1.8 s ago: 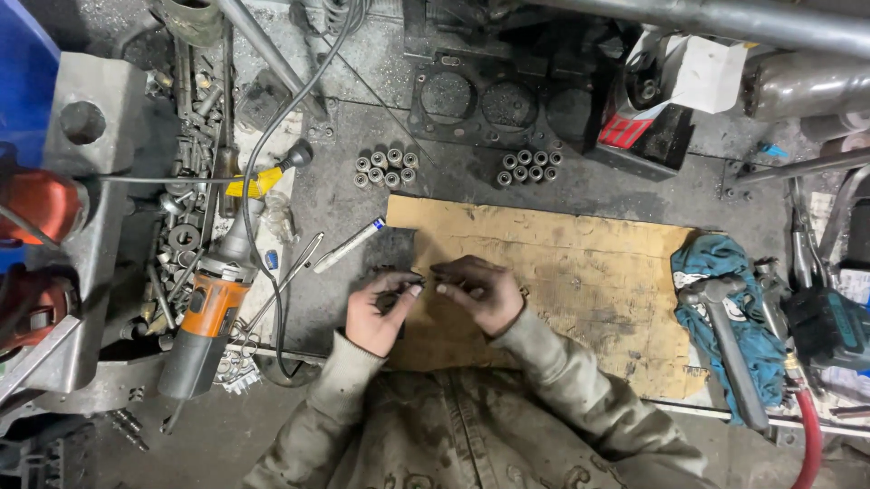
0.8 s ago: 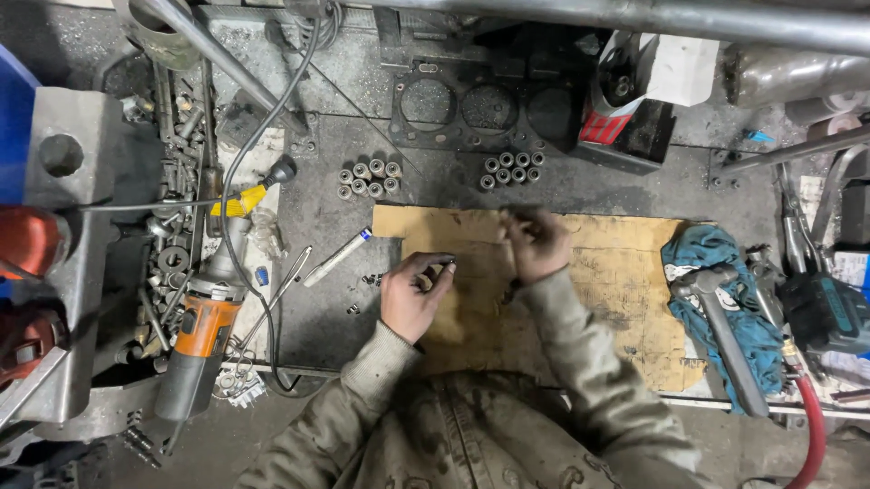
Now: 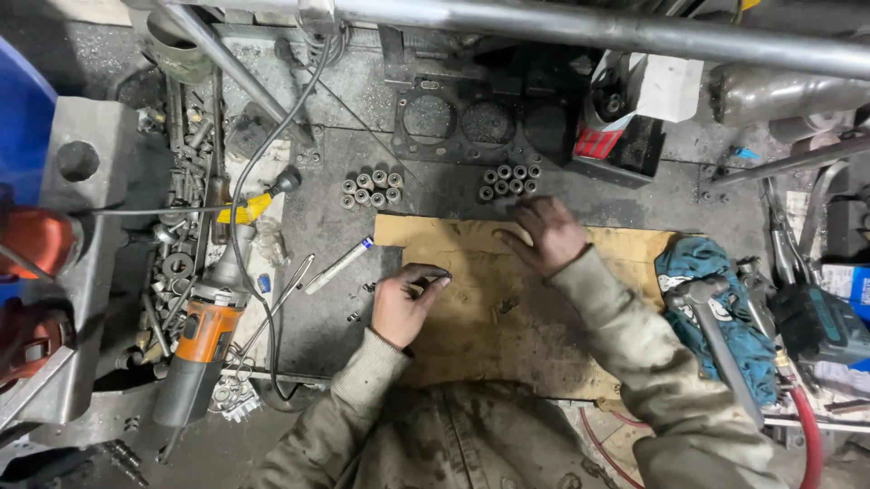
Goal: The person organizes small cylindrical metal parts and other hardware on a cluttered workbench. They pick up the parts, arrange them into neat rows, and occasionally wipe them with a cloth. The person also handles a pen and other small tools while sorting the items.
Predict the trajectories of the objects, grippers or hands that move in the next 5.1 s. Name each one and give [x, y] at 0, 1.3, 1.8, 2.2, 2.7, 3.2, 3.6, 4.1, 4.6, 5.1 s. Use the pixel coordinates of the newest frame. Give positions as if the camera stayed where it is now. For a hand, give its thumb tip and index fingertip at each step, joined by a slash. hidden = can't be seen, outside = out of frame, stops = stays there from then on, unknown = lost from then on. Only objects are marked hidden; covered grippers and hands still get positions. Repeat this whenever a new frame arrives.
small metal valve keeper: [506, 228] [504, 186] [501, 187] [498, 191] hidden hidden hidden hidden hidden hidden
small metal valve keeper: [353, 318] hidden [348, 320] [351, 317] [412, 293] [442, 299] [511, 245] [520, 187] hidden hidden
small metal valve keeper: hidden hidden hidden hidden hidden hidden hidden hidden [362, 319] [425, 315]
left hand: [442, 279]/[440, 272] [363, 321]/[353, 303] [348, 327]/[335, 317] [355, 319]/[346, 309] [414, 293]/[410, 287] [436, 303]/[434, 297] [386, 320]/[379, 304] [365, 331]/[356, 315] [364, 323]/[355, 313] [416, 319]/[420, 315]
right hand: [502, 233]/[509, 204] [503, 192]/[510, 180] [503, 194]/[509, 180] [500, 202]/[504, 191] [425, 307]/[422, 287] [457, 301]/[451, 293] [516, 246]/[514, 238] [524, 186]/[533, 180] [525, 201]/[534, 198] [436, 325]/[434, 311]

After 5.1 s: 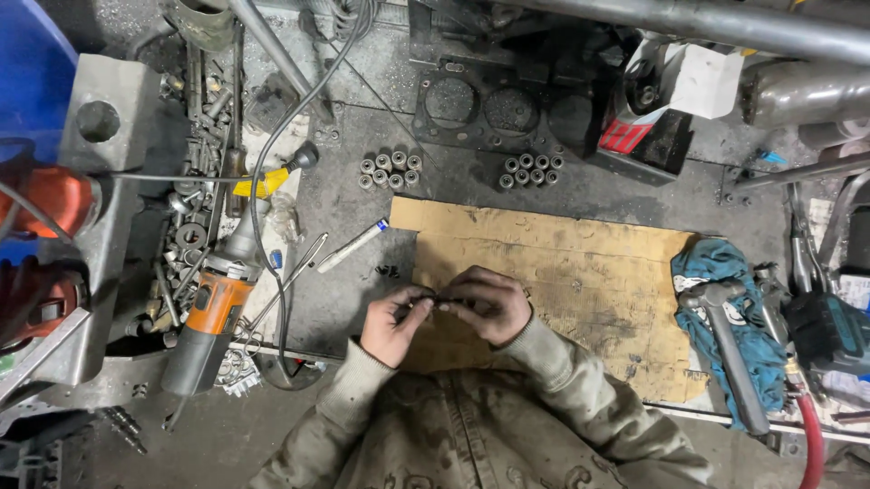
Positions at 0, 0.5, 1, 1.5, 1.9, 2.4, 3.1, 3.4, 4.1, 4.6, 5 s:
small metal valve keeper: [436, 300] [444, 300] [528, 190] [512, 165] hidden hidden hidden hidden hidden hidden hidden
small metal valve keeper: hidden hidden hidden hidden [403, 306] [446, 309] [520, 177] [520, 178] hidden hidden hidden
small metal valve keeper: hidden hidden hidden hidden hidden hidden hidden hidden [431, 275] [462, 286] [517, 192]
left hand: [427, 304]/[430, 301] [435, 305]/[432, 295] [398, 314]/[399, 300] [399, 319]/[398, 302] [400, 316]/[401, 305] [437, 305]/[437, 302] [373, 282]/[362, 264] [378, 279]/[365, 267] [422, 279]/[418, 262] [454, 290]/[447, 259] [403, 273]/[398, 259]
right hand: [448, 310]/[447, 296] [450, 307]/[451, 299] [531, 191]/[536, 186] [517, 165]/[531, 153] [488, 204]/[494, 191] [454, 314]/[453, 299] [524, 182]/[529, 173] [523, 185]/[526, 176] [486, 251]/[487, 229] [468, 295]/[472, 281] [517, 196]/[526, 188]

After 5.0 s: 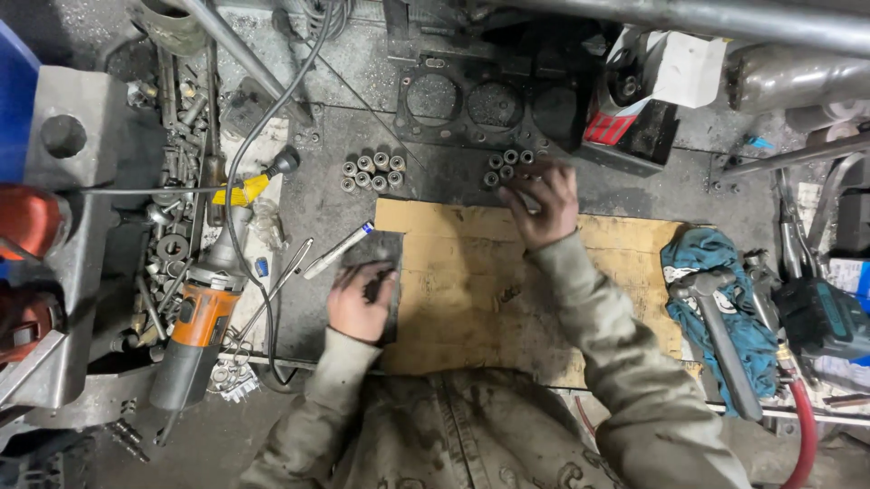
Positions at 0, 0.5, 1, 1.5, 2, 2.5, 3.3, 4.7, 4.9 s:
small metal valve keeper: [503, 187] [494, 157] hidden hidden hidden hidden hidden hidden hidden
small metal valve keeper: hidden hidden [394, 271] [451, 289] [502, 170] [514, 150] hidden hidden hidden
small metal valve keeper: hidden hidden hidden hidden hidden hidden [459, 274] [515, 158] [515, 160]
left hand: [392, 276]/[386, 262] [372, 283]/[358, 267] [388, 275]/[382, 265] [442, 297]/[445, 290] [443, 293]/[444, 289] [446, 289]/[444, 283] [448, 281]/[451, 274] [367, 299]/[346, 275] [374, 292]/[362, 264]
right hand: [503, 191]/[512, 183] [499, 165]/[502, 153] [485, 206]/[485, 185] [461, 298]/[458, 284] [504, 176]/[515, 168] [516, 160]/[519, 153] [467, 280]/[469, 263] [519, 166]/[520, 153] [520, 165]/[522, 153]

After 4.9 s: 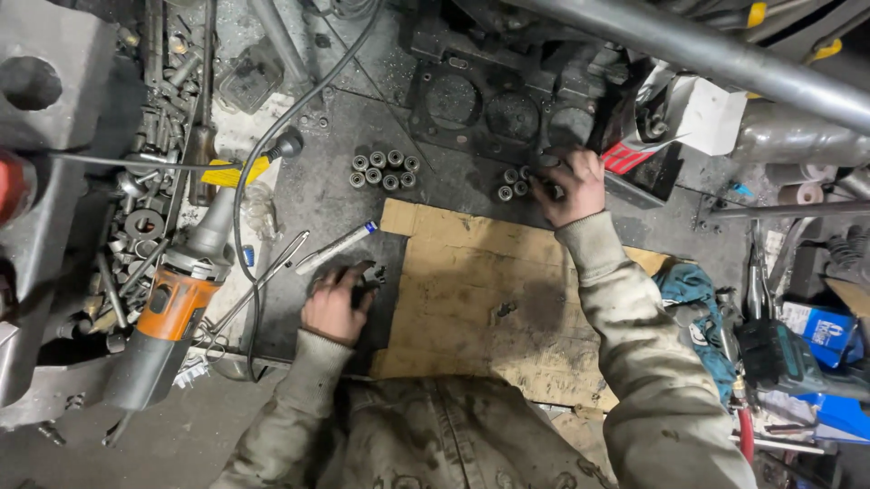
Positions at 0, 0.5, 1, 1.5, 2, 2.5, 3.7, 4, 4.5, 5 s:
small metal valve keeper: hidden hidden hidden [439, 285] [517, 287] [557, 208] hidden hidden hidden hidden
small metal valve keeper: hidden hidden hidden hidden hidden [507, 288] [515, 288] [523, 291] [564, 213] [554, 165]
left hand: [371, 292]/[362, 262] [368, 290]/[373, 267] [379, 287]/[376, 268] [432, 291]/[432, 284] [501, 296]/[506, 286] [505, 294]/[511, 274] [508, 289]/[506, 272] [516, 296]/[512, 283] [503, 291]/[498, 286] [387, 282]/[378, 266]
right hand: [535, 182]/[541, 170] [535, 187]/[539, 170] [526, 196]/[530, 177] [471, 283]/[478, 247] [525, 296]/[532, 283] [559, 210]/[568, 204] [550, 303]/[563, 275] [529, 297]/[522, 289] [566, 217]/[563, 208] [559, 182]/[559, 169]

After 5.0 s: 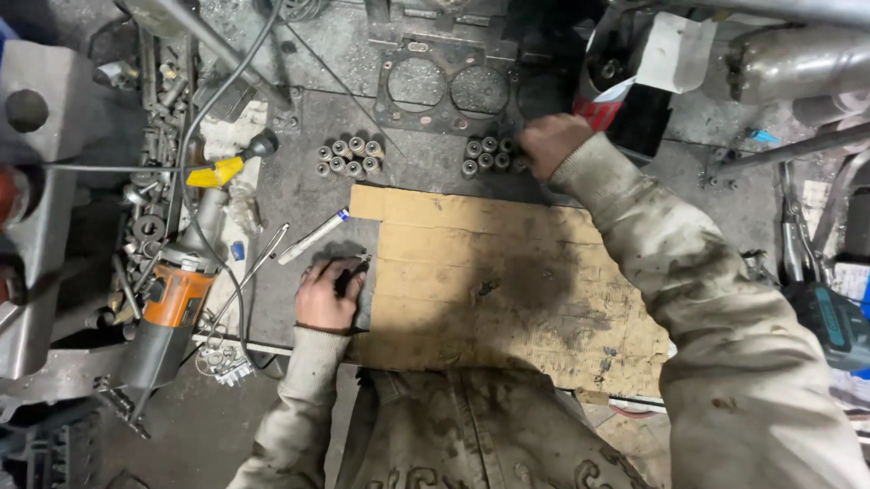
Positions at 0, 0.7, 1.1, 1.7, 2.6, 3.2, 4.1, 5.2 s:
small metal valve keeper: [363, 258] [390, 263] [457, 279] [502, 149] hidden hidden hidden hidden
small metal valve keeper: hidden hidden hidden hidden hidden [381, 265] [484, 271] [499, 151]
left hand: [361, 274]/[353, 259] [386, 268]/[384, 260] [452, 285]/[436, 258] [376, 272]/[367, 260] [372, 258]/[363, 251] [377, 274]/[373, 255] [474, 276]/[475, 254] [353, 264]/[351, 251]
right hand: [528, 162]/[527, 149] [445, 273]/[442, 250] [468, 287]/[462, 274] [505, 151]/[512, 141] [499, 205]/[502, 184] [443, 305]/[441, 288] [493, 280]/[501, 263] [503, 160]/[503, 149]

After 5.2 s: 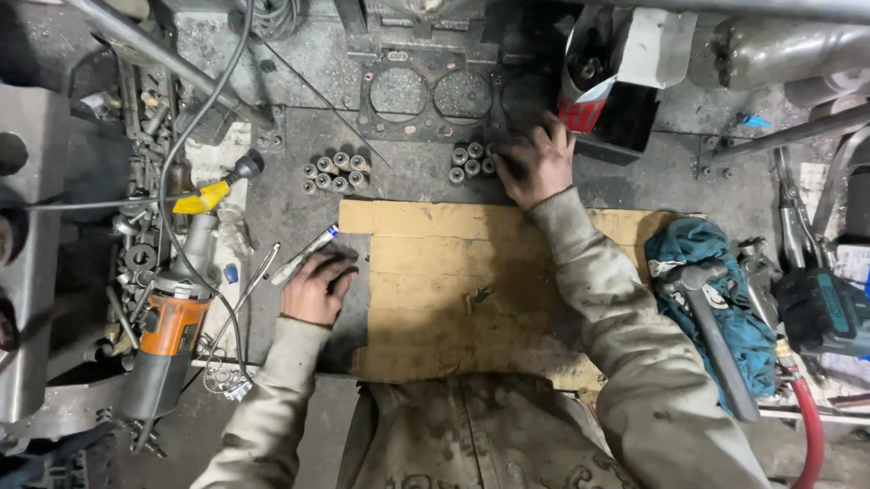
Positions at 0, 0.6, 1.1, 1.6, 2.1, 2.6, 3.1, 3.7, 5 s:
small metal valve keeper: hidden [363, 261] [469, 268] [500, 232] [508, 159] [499, 161] hidden hidden hidden
left hand: [353, 277]/[350, 263] [361, 270]/[359, 262] [460, 274]/[461, 255] [468, 257]/[467, 255] [425, 300]/[421, 290] [302, 298]/[292, 293] [260, 294]/[253, 283] [272, 300]/[264, 289] [473, 295]/[476, 281]
right hand: [499, 163]/[499, 152] [494, 192]/[499, 171] [481, 275]/[481, 258] [503, 238]/[506, 228] [512, 163]/[522, 152] [504, 167]/[519, 165] [430, 282]/[432, 276] [342, 330]/[349, 321] [522, 146]/[527, 144]

